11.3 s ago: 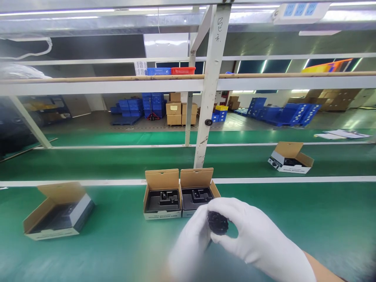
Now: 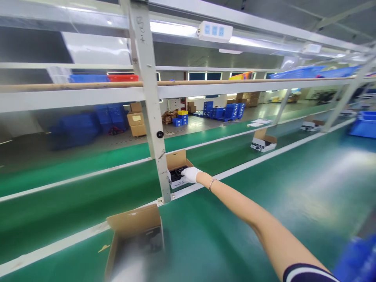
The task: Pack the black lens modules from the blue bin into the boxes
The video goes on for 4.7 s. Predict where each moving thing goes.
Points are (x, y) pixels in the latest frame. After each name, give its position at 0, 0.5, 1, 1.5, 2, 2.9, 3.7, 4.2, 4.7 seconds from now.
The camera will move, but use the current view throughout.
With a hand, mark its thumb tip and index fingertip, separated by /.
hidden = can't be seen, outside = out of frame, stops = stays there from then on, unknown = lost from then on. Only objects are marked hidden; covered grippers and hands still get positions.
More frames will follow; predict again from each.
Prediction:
open cardboard box with black tray: (178, 169) (208, 176) stops
black lens module with cable: hidden outside outside outside (134, 281) outside (151, 216) (152, 229) (129, 239)
small black round disc: (160, 134) (160, 134) (160, 134) (160, 134) (152, 165) outside hidden hidden hidden
right hand: (186, 179)/(184, 177) outside outside (180, 162)/(183, 160) (148, 168)/(154, 168) outside (149, 231)/(145, 217) (158, 225)/(157, 224) (118, 241)/(121, 234)

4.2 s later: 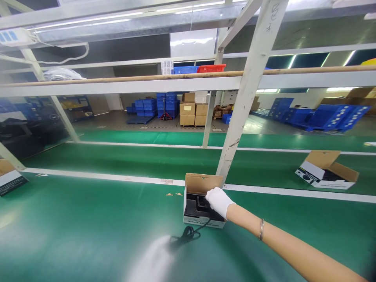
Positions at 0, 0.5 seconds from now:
black lens module with cable: (206, 204) (207, 196)
left hand: (171, 249)/(173, 238) (205, 182)/(203, 175)
right hand: (215, 202)/(213, 202) (209, 191)/(207, 189)

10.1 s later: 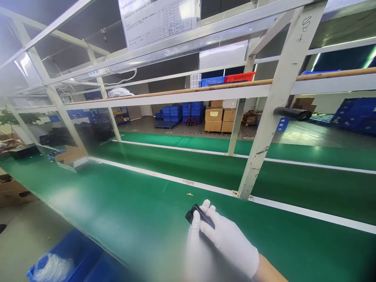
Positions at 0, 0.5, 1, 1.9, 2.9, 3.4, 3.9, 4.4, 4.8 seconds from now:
bunch of black cylindrical stacks: (195, 219) (202, 228) (188, 213) (191, 208) (189, 203) (220, 220) (191, 214) (200, 217) (198, 208)
black cylindrical stack: (204, 217) (230, 228) (278, 134) stops
black cylindrical stack: hidden hidden hidden (219, 237) (274, 148) stops
black cylindrical stack: hidden hidden hidden hidden hidden (223, 214) (240, 235) (219, 234) (232, 236)
left hand: (196, 211)/(207, 204) (189, 211)/(200, 204) (184, 208)/(189, 204) (179, 190)/(186, 189) (185, 199)/(193, 197) (223, 217)/(233, 229) (175, 193)/(184, 199) (191, 199)/(200, 207) (188, 196)/(195, 206)
right hand: (200, 222)/(196, 213) (224, 219)/(223, 225) (274, 136)/(280, 127) (215, 241)/(218, 243) (270, 140)/(264, 143) (230, 221)/(222, 211) (236, 237)/(235, 226) (215, 240)/(211, 226) (232, 230)/(227, 241)

